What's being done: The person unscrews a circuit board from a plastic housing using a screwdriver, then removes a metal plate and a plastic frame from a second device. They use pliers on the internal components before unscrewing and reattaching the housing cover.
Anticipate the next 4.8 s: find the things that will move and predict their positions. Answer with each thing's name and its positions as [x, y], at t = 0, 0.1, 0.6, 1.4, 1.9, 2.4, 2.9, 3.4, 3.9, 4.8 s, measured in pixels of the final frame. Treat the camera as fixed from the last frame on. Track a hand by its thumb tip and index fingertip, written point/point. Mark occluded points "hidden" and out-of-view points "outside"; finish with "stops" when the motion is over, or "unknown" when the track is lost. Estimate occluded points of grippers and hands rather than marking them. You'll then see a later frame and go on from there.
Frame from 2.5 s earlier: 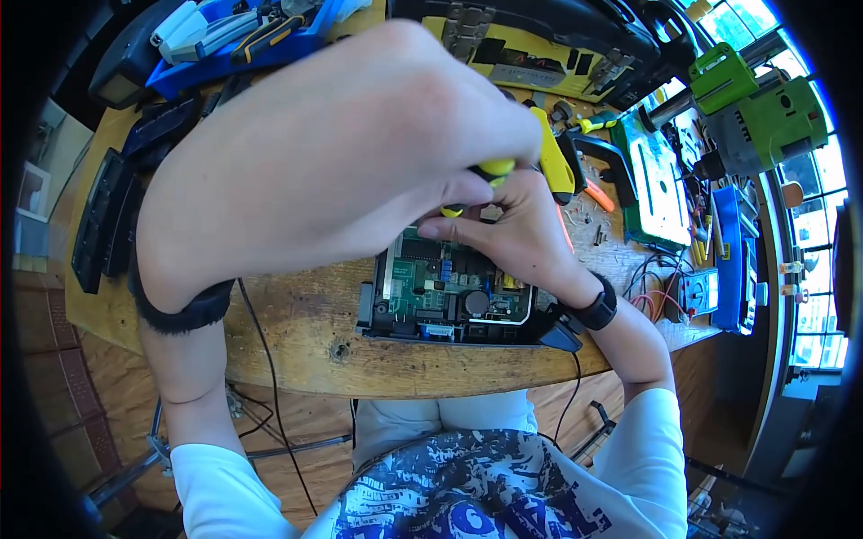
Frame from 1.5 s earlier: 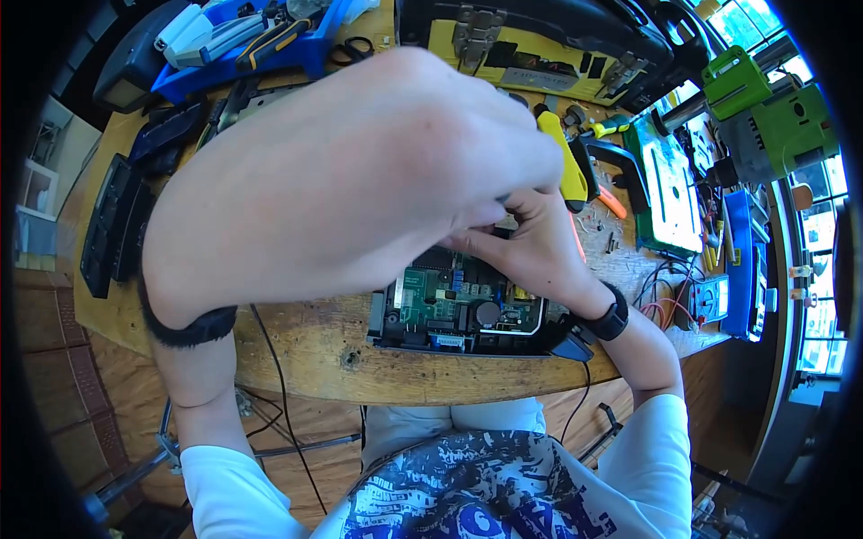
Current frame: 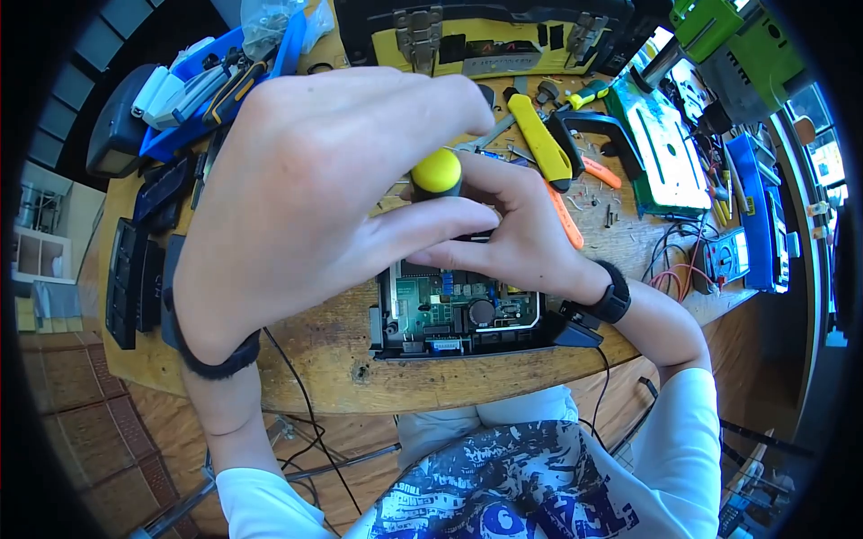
green and yellow screwdriver: [436, 182] [428, 183] [462, 147] [501, 122] [462, 149] [418, 253] [410, 270] [410, 279] [413, 284] [390, 315]
black plastic housing with green circuit board: [458, 296] [458, 296] [458, 296] [458, 296] [458, 296] [458, 296] [453, 315] [455, 304] stops
left hand: [453, 209]/[479, 136] [448, 200]/[475, 130] [426, 150]/[425, 122] [416, 238]/[419, 230] [322, 260]/[317, 248] [420, 282]/[430, 206] [419, 311]/[417, 235] [421, 328]/[422, 249] [427, 341]/[425, 255] [395, 384]/[394, 283]
right hand: [414, 241]/[421, 200] [419, 238]/[425, 196] [439, 210]/[439, 182] [472, 156]/[468, 145] [438, 199]/[430, 171] [408, 326]/[392, 275] [406, 332]/[403, 295] [405, 330]/[400, 290] [406, 335]/[401, 295] [413, 336]/[402, 309]

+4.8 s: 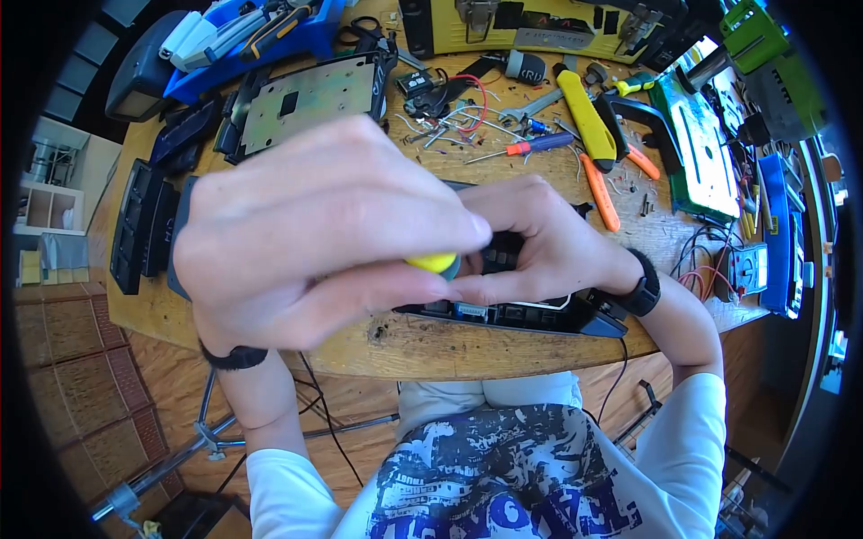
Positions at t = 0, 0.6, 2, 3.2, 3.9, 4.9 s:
green and yellow screwdriver: [434, 264] [436, 261] [423, 249] [472, 238] [474, 229] [458, 250]
left hand: [438, 340]/[458, 220] [442, 326]/[463, 206] [448, 317]/[466, 193] [453, 326]/[500, 207] [460, 332]/[487, 225] [452, 336]/[464, 231]
right hand: [448, 294]/[441, 264] [451, 283]/[441, 262] [449, 286]/[440, 264] [447, 284]/[458, 257] [448, 288]/[472, 253] [447, 295]/[445, 260]

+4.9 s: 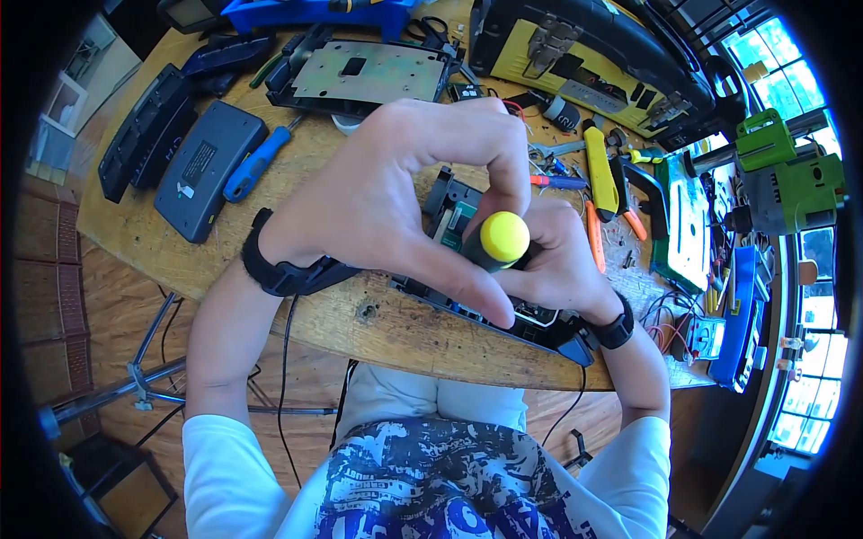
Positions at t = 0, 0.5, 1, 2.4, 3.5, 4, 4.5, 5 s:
green and yellow screwdriver: [496, 243] [507, 216] [513, 234] [498, 248] [458, 122] [474, 145] [465, 198] [563, 292]
left hand: [488, 312]/[525, 223] [499, 305]/[533, 215] [500, 307]/[526, 209] [500, 315]/[546, 222] [488, 171]/[472, 77] [394, 279]/[476, 108] [428, 357]/[502, 189] [555, 276]/[567, 220]
right hand: [462, 285]/[468, 253] [463, 276]/[473, 257] [460, 285]/[471, 258] [461, 283]/[465, 255] [528, 319]/[542, 220] [529, 318]/[552, 221] [521, 325]/[552, 228] [556, 274]/[568, 253]

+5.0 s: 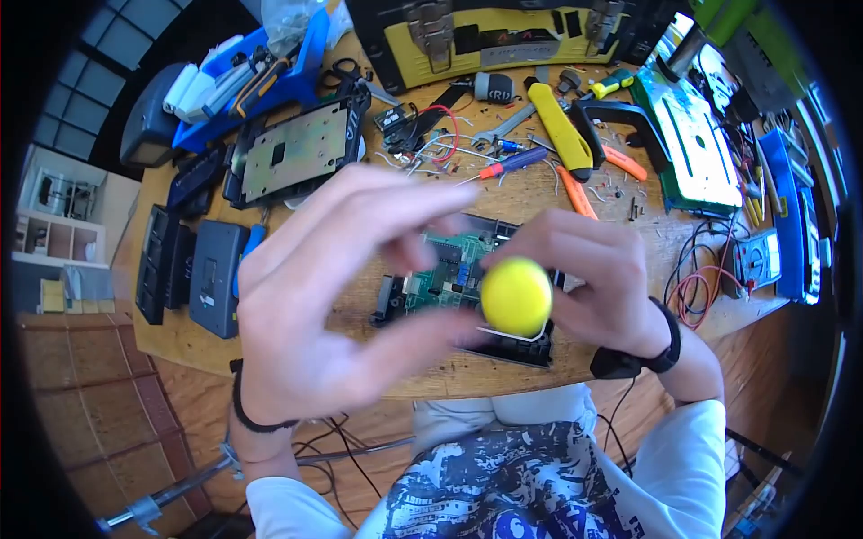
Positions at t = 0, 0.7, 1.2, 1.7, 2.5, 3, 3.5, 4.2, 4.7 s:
green and yellow screwdriver: [512, 296] [456, 289] [387, 271] [393, 275] [385, 282] [386, 283] [385, 284] [374, 287] [370, 293]
left hand: [452, 301]/[434, 242] [472, 312]/[504, 239] [396, 314]/[404, 249] [381, 308]/[397, 252] [378, 320]/[400, 251] [382, 323]/[413, 229] [397, 361]/[379, 225] [374, 345]/[358, 234] [380, 366]/[355, 245]
right hand: [503, 278]/[497, 255] [489, 313]/[490, 286] [430, 306]/[422, 284] [423, 305]/[410, 284] [422, 309]/[409, 287] [420, 309]/[413, 288] stops

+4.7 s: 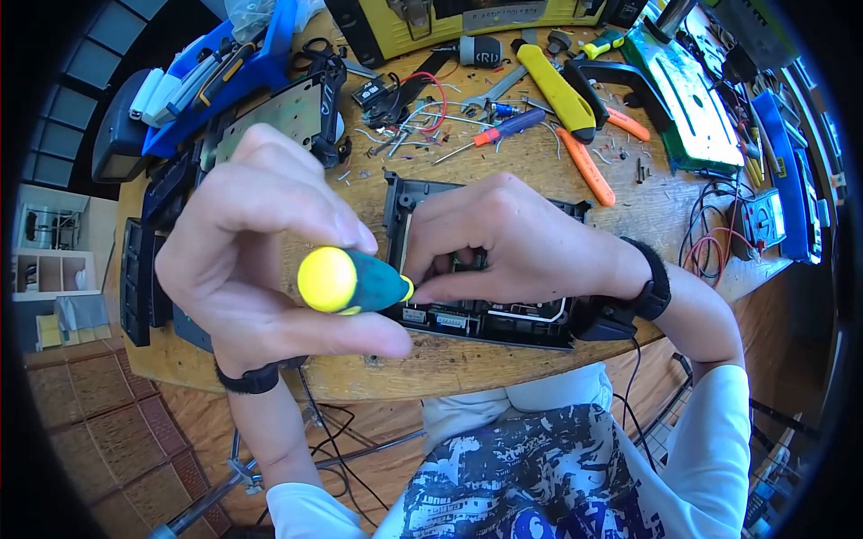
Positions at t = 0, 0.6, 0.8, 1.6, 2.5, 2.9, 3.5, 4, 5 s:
green and yellow screwdriver: [364, 283] [380, 276] [383, 272] [387, 278] [373, 310] [381, 315] [415, 262] [426, 241] [274, 249]
black plastic housing with green circuit board: [476, 267] [476, 267] [476, 267] [476, 267] [476, 267] [476, 267] [476, 267] [479, 266] [491, 247]
left hand: [387, 375]/[343, 218] [401, 360]/[385, 198] [405, 370]/[376, 225] [425, 373]/[413, 228] [397, 420]/[398, 261] [406, 409]/[421, 253] [422, 363]/[431, 182] [424, 366]/[415, 199] [369, 368]/[261, 227]
right hand: [429, 293]/[415, 277] [427, 297]/[415, 280] [430, 292]/[418, 276] [428, 295]/[416, 273] [429, 304]/[415, 284] [431, 306]/[414, 281] [428, 300]/[409, 281] [430, 293]/[409, 278] [481, 326]/[425, 210]

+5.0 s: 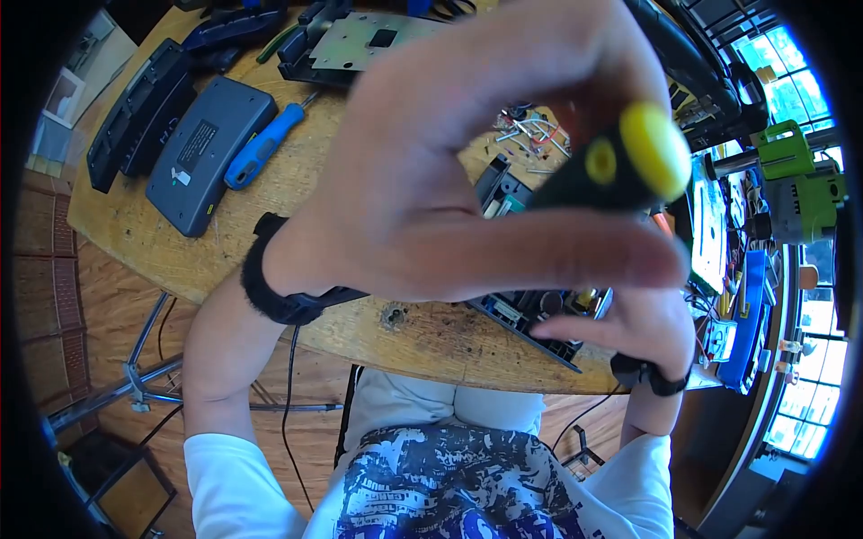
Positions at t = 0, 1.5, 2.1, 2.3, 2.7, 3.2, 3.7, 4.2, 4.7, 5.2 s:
green and yellow screwdriver: [593, 178] [473, 317] [477, 310] [478, 309] [471, 304] [472, 308] [490, 243] [478, 170] [439, 164] [466, 165]
black plastic housing with green circuit board: [545, 264] [558, 252] [560, 253] [560, 254] [557, 262] [553, 263] [564, 259] stops
left hand: [604, 322]/[657, 172] [476, 313]/[480, 303] [479, 313]/[491, 300] [481, 310]/[492, 298] [467, 328]/[494, 294] [463, 320]/[494, 293] [478, 241]/[519, 224] [490, 200]/[510, 165] [441, 178]/[449, 148] [491, 155]/[507, 126]
right hand: [542, 326]/[554, 210] [566, 329]/[600, 197] [566, 319]/[613, 174] [564, 320]/[614, 178] [602, 314]/[620, 255] [605, 292]/[618, 276] [609, 317]/[608, 292] [668, 228]/[674, 212] [664, 226]/[671, 200] [679, 209]/[681, 198]

